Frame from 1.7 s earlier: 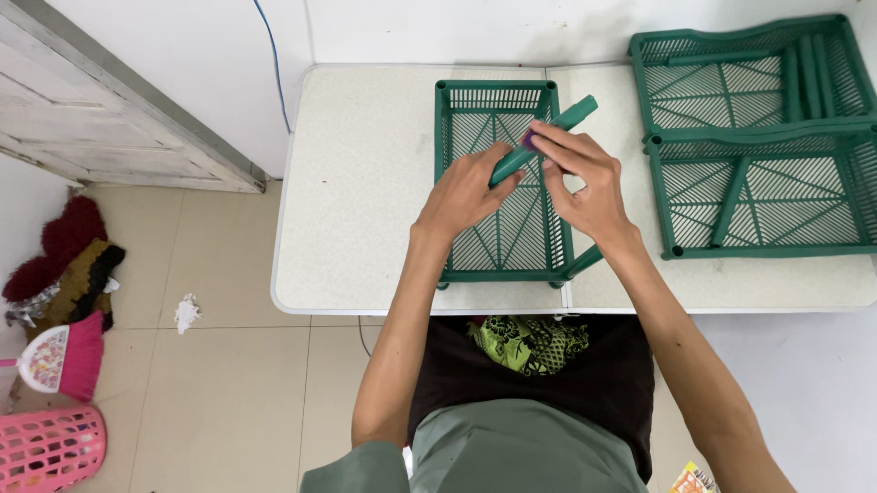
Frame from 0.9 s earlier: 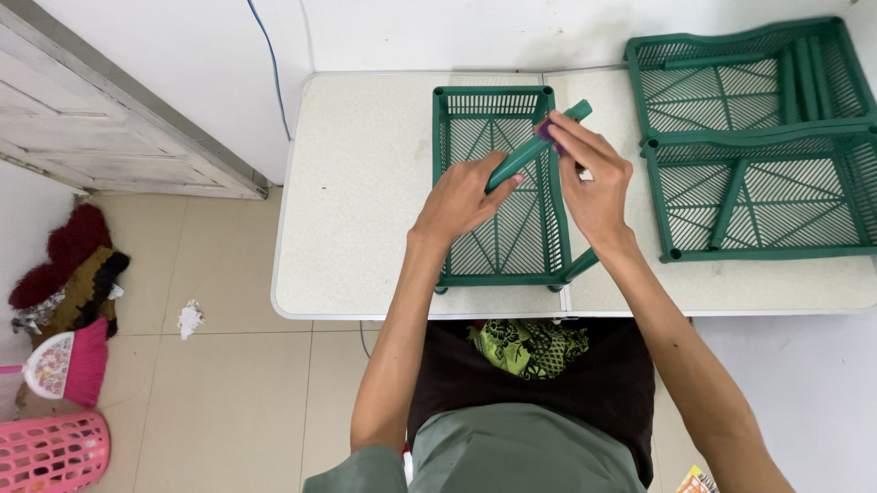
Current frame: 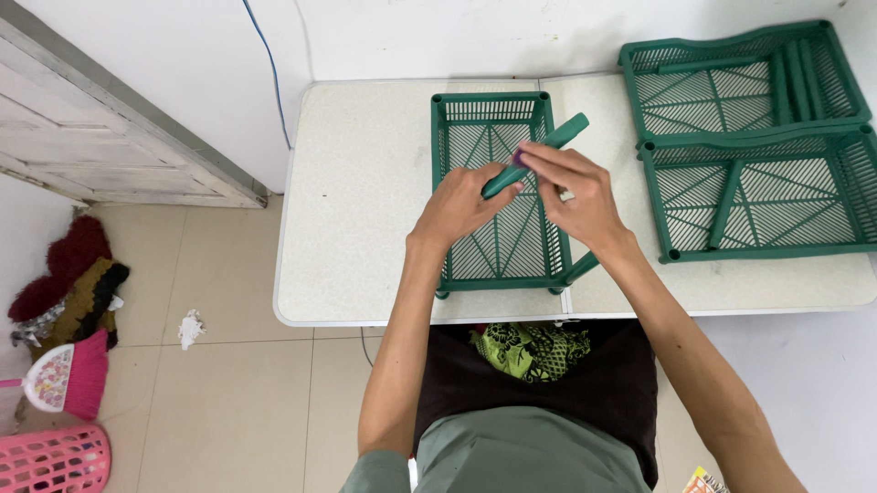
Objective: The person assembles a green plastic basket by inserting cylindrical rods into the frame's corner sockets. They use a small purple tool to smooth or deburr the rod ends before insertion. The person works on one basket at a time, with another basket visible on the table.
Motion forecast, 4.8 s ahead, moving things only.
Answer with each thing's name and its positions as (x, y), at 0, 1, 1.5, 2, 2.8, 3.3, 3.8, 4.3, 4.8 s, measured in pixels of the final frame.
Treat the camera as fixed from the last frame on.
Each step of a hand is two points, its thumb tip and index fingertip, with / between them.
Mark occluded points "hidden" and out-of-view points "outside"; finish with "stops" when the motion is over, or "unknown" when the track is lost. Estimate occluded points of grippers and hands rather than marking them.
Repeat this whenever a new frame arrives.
small purple patterned cloth: (522, 159) (531, 147) (528, 141) (542, 131) (524, 147) (540, 127) (545, 127) (519, 149) (533, 143)
left hand: (522, 186)/(511, 192) (520, 177)/(510, 181) (518, 177)/(504, 176) (517, 175)/(503, 186) (516, 177)/(505, 176) (512, 177)/(502, 180) (515, 177)/(501, 182) (510, 175)/(499, 178) (507, 173)/(497, 174)
right hand: (543, 174)/(522, 152) (546, 166)/(533, 140) (546, 159)/(528, 134) (557, 149)/(542, 122) (538, 171)/(528, 145) (557, 148)/(544, 116) (561, 152)/(550, 121) (533, 169)/(521, 140) (550, 160)/(536, 136)

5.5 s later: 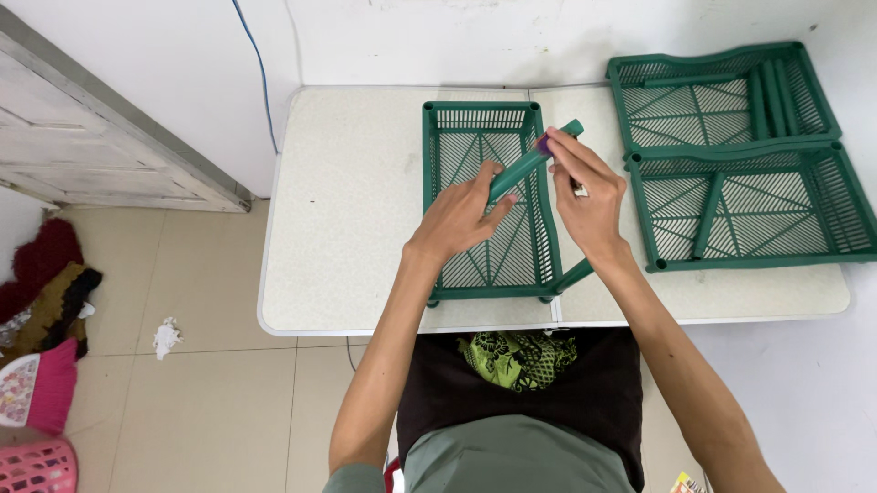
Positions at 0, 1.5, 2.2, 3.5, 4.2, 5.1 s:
small purple patterned cloth: (545, 144) (526, 161) (538, 151) (530, 159) (540, 143) (526, 150)
left hand: (512, 197)/(497, 181) (504, 201)/(499, 190) (502, 204)/(499, 193) (498, 201)/(499, 188) (508, 190)/(499, 163) (510, 186)/(500, 167)
right hand: (559, 164)/(549, 137) (540, 173)/(531, 154) (553, 164)/(542, 143) (548, 167)/(536, 149) (553, 161)/(545, 136) (540, 169)/(529, 144)

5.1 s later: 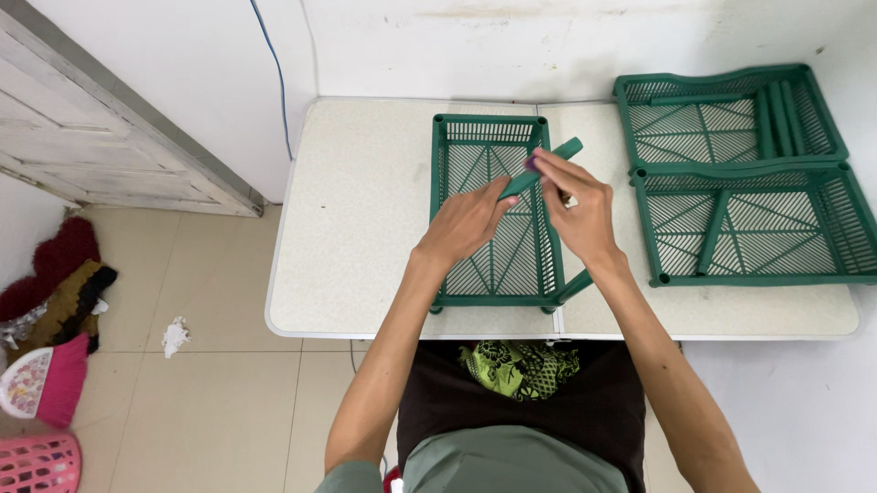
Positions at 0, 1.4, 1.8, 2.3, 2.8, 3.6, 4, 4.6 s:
green plastic rod: (534, 173) (532, 173) (534, 174) (531, 173) (531, 184) (526, 175) (527, 181) (527, 189)
small purple patterned cloth: (533, 163) (541, 158) (545, 156) (520, 178) (548, 156) (539, 161) (525, 181) (540, 169)
left hand: (517, 197)/(507, 179) (515, 202)/(506, 189) (516, 198)/(508, 178) (511, 194)/(501, 196) (522, 219)/(498, 207) (513, 196)/(501, 190) (515, 199)/(502, 202) (522, 212)/(499, 213)
right hand: (546, 181)/(536, 157) (554, 173)/(547, 151) (554, 172)/(549, 150) (534, 188)/(524, 170) (557, 169)/(553, 147) (550, 174)/(542, 153) (540, 190)/(527, 174) (550, 181)/(543, 161)

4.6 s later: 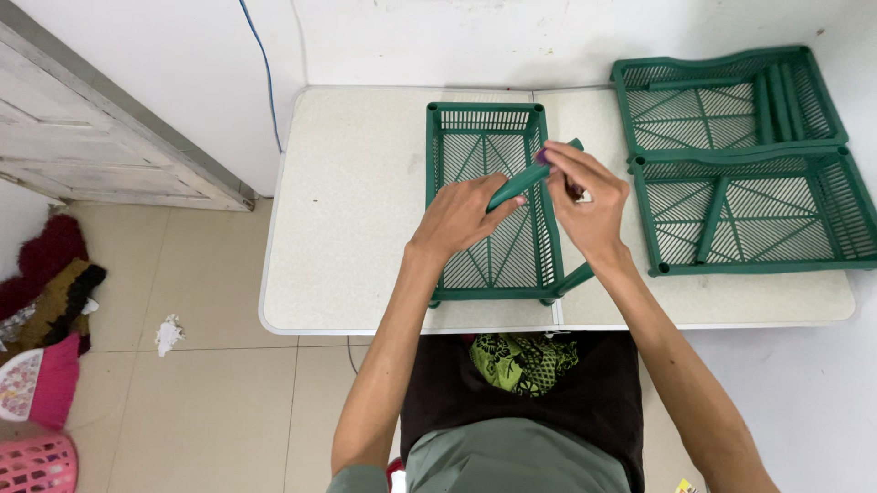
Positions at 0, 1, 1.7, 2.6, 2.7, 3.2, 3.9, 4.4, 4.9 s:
small purple patterned cloth: (544, 156) (525, 171) (524, 169) (520, 173) (547, 149) (513, 178) (535, 158) (549, 145) (526, 166)
left hand: (524, 201)/(501, 202) (520, 195)/(509, 188) (519, 196)/(508, 186) (520, 195)/(503, 203) (516, 196)/(500, 204) (519, 192)/(504, 174) (508, 185)/(501, 176) (511, 187)/(501, 164) (516, 194)/(508, 178)
right hand: (554, 168)/(547, 148) (542, 182)/(527, 168) (541, 182)/(524, 162) (539, 187)/(521, 174) (565, 163)/(550, 144) (533, 194)/(516, 179) (549, 172)/(538, 154) (556, 162)/(551, 141) (539, 176)/(527, 160)

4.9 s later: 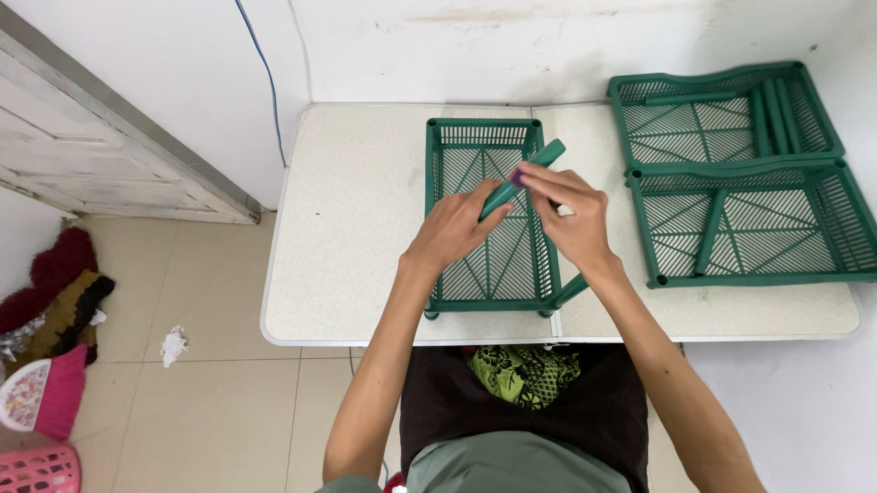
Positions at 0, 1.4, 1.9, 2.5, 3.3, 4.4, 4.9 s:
green plastic rod: (519, 181) (428, 152) (426, 187) (501, 118) (445, 99) (444, 99) (435, 118)
small purple patterned cloth: (519, 178) (502, 173) (488, 246) (483, 238) stops
left hand: (512, 206)/(504, 189) (431, 170)/(425, 141) (419, 217)/(417, 188) (426, 124)/(432, 113) (430, 151)/(422, 136) (438, 156)/(426, 146) (437, 142)/(429, 129)
right hand: (534, 188)/(520, 172) (503, 169)/(488, 150) (480, 230)/(480, 225) (504, 132)/(498, 116) (429, 114)/(435, 107) (428, 116)/(433, 111) (426, 122)/(434, 118)

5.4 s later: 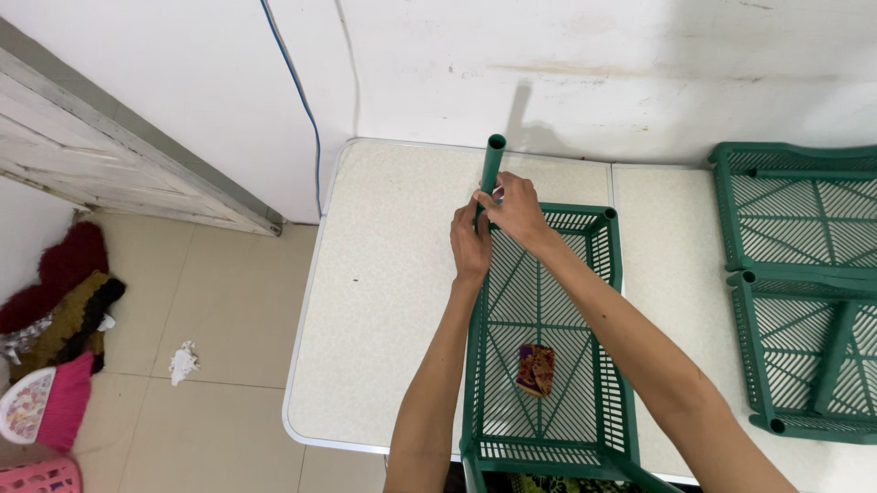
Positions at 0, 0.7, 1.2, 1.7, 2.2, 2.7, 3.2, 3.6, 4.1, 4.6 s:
right hand: (476, 194)/(489, 191) (482, 155)/(492, 175) (472, 146)/(479, 160) (469, 148)/(483, 175) (473, 140)/(489, 173) (470, 149)/(485, 174) (474, 150)/(485, 172) (473, 145)/(480, 172) (475, 154)/(487, 176) (474, 156)/(489, 177)

